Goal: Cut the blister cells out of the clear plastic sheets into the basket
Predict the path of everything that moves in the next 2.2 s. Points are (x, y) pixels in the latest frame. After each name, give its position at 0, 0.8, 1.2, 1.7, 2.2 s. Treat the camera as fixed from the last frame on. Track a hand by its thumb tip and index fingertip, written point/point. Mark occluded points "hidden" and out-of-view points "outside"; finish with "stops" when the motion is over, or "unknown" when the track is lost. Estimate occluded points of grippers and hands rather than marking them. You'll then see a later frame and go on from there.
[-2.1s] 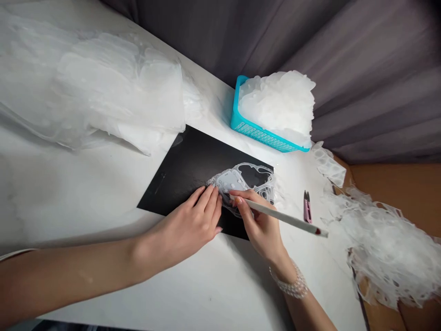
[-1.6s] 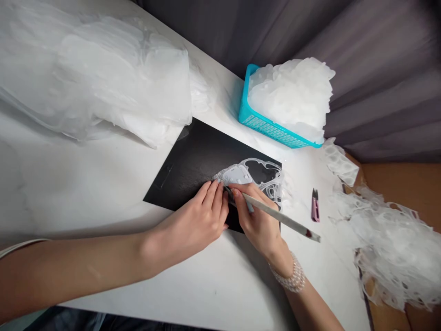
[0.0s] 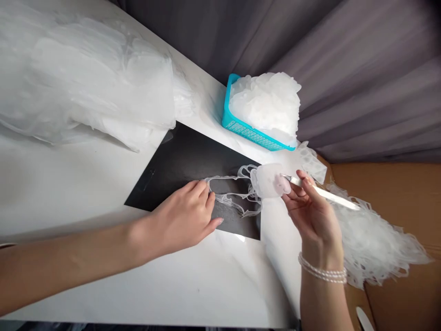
white craft knife: (322, 193) (278, 219) (264, 209) (296, 244) (299, 238)
single clear blister cell: (269, 181) (220, 211) (206, 174) (227, 197) (228, 199)
stringy clear plastic offcut: (233, 191) (254, 185) (245, 193) (259, 186) (259, 186)
left hand: (221, 217)/(214, 196) (232, 200)/(227, 215) (216, 163)/(216, 162) (233, 179)/(241, 182) (231, 181)/(244, 182)
right hand: (301, 180)/(294, 175) (231, 190)/(258, 199) (254, 186)/(260, 201) (249, 199)/(278, 222) (252, 202)/(284, 231)

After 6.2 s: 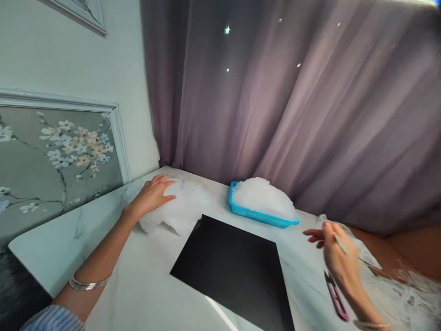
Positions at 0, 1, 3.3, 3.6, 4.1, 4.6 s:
white craft knife: (338, 242) (236, 222) (432, 244) (276, 247) (267, 250) (250, 253)
clear plastic blister sheet: (172, 198) (180, 187) (237, 289) (221, 293) (224, 297) (220, 300)
left hand: (177, 195)/(178, 183) (192, 161)/(190, 163) (210, 202)/(205, 210) (222, 223)/(221, 216) (246, 240)/(246, 234) (247, 244)/(248, 238)
right hand: (326, 224)/(317, 234) (221, 207)/(234, 217) (328, 228)/(362, 234) (263, 237)/(265, 235) (267, 244)/(264, 242) (251, 244)/(252, 247)

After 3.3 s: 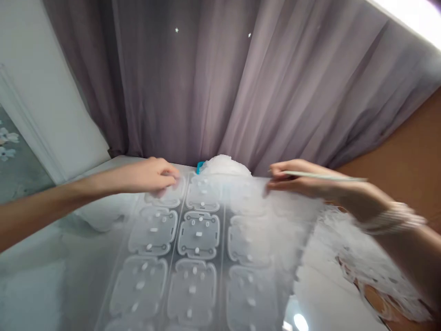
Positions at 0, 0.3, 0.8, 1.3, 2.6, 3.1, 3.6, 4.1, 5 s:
white craft knife: (320, 177) (237, 209) (231, 213) (218, 219) (220, 214) (223, 208) (223, 214) (230, 210) (226, 212)
clear plastic blister sheet: (200, 248) (195, 257) (198, 259) (194, 263) (197, 269) (200, 263) (201, 262) (204, 261) (204, 264)
left hand: (170, 182)/(165, 191) (190, 201)/(189, 195) (214, 210)/(214, 206) (214, 213)/(215, 208) (215, 205)/(213, 202) (216, 205)/(215, 211) (215, 212)/(211, 212) unknown
right hand: (267, 182)/(287, 181) (227, 204)/(229, 202) (230, 208)/(228, 207) (218, 212)/(219, 214) (215, 205)/(222, 207) (220, 204)/(224, 206) (217, 211)/(223, 207) (225, 207)/(229, 207) (231, 206)/(226, 205)

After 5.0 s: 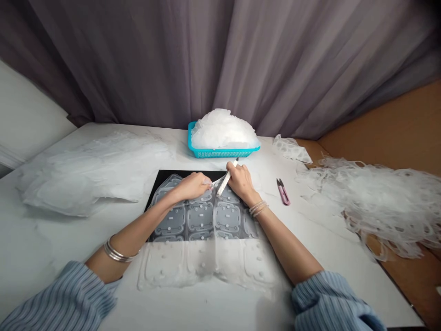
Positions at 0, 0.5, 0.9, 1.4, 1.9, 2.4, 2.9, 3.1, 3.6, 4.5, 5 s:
white craft knife: (226, 179) (212, 191) (219, 190) (225, 183) (221, 192) (221, 198) (216, 202) (214, 202) (217, 200) (220, 221) (223, 221)
clear plastic blister sheet: (207, 232) (207, 232) (207, 232) (213, 233) (213, 233) (212, 234) (217, 234) (217, 235) (218, 234) (230, 238) (234, 237)
left hand: (215, 189)/(212, 186) (216, 186)/(214, 183) (215, 187)/(213, 183) (214, 190)/(214, 193) (212, 188)/(216, 189) (215, 198)/(218, 188) (211, 196)/(218, 185) (209, 194)/(214, 187) (215, 199)/(209, 202) (209, 212)/(199, 217) (203, 213)/(204, 219)
right hand: (231, 173)/(226, 172) (214, 187)/(213, 183) (217, 185)/(220, 185) (224, 178)/(225, 178) (217, 188)/(220, 186) (216, 195)/(221, 193) (217, 194)/(213, 192) (217, 194)/(215, 193) (216, 194)/(218, 193) (213, 212)/(217, 212) (220, 212)/(223, 211)

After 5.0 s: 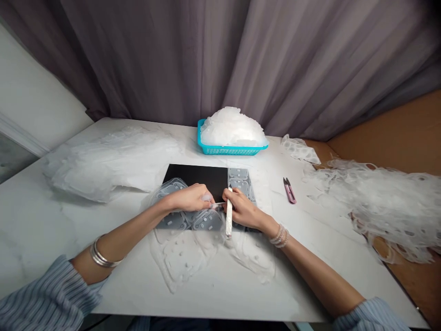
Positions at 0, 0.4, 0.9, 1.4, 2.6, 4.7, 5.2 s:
white craft knife: (229, 214) (229, 220) (240, 226) (221, 227) (248, 215) (171, 157) (262, 176)
clear plastic blister sheet: (240, 230) (241, 230) (243, 232) (239, 230) (240, 220) (213, 195) (206, 198)
clear plastic blister half-sheet: hidden hidden hidden hidden (170, 242) hidden (129, 161)
left hand: (211, 205)/(211, 211) (214, 217)/(210, 219) (207, 221)/(206, 223) (208, 217)/(199, 217) (197, 212)/(213, 208) unknown
right hand: (227, 206)/(229, 205) (221, 209)/(227, 210) (230, 212)/(237, 216) (218, 218)/(221, 218) (243, 203)/(246, 205) (178, 160)/(180, 158) (260, 176)/(261, 175)

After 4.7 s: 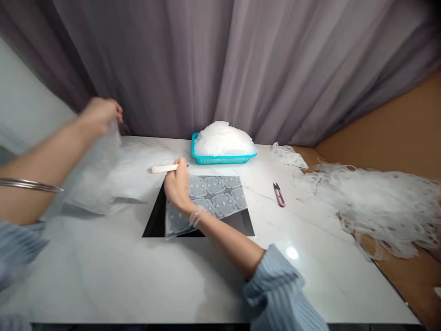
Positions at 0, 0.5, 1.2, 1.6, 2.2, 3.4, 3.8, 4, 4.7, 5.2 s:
white craft knife: (167, 168) (252, 183) (260, 199) (262, 208) (273, 181) (248, 179) (278, 173) (287, 175) (262, 178) (243, 187)
clear plastic blister sheet: (207, 202) (201, 205) (200, 204) (194, 216) (197, 215) (196, 215) (195, 216) (196, 215) (196, 214) (191, 215)
right hand: (174, 171)/(175, 169) (250, 182)/(251, 181) (258, 203)/(262, 198) (253, 201)/(262, 204) (259, 173)/(250, 184) (229, 182)/(233, 185) (262, 166)/(267, 178) (272, 165)/(271, 178) (238, 180)/(237, 184) (222, 189)/(219, 189)

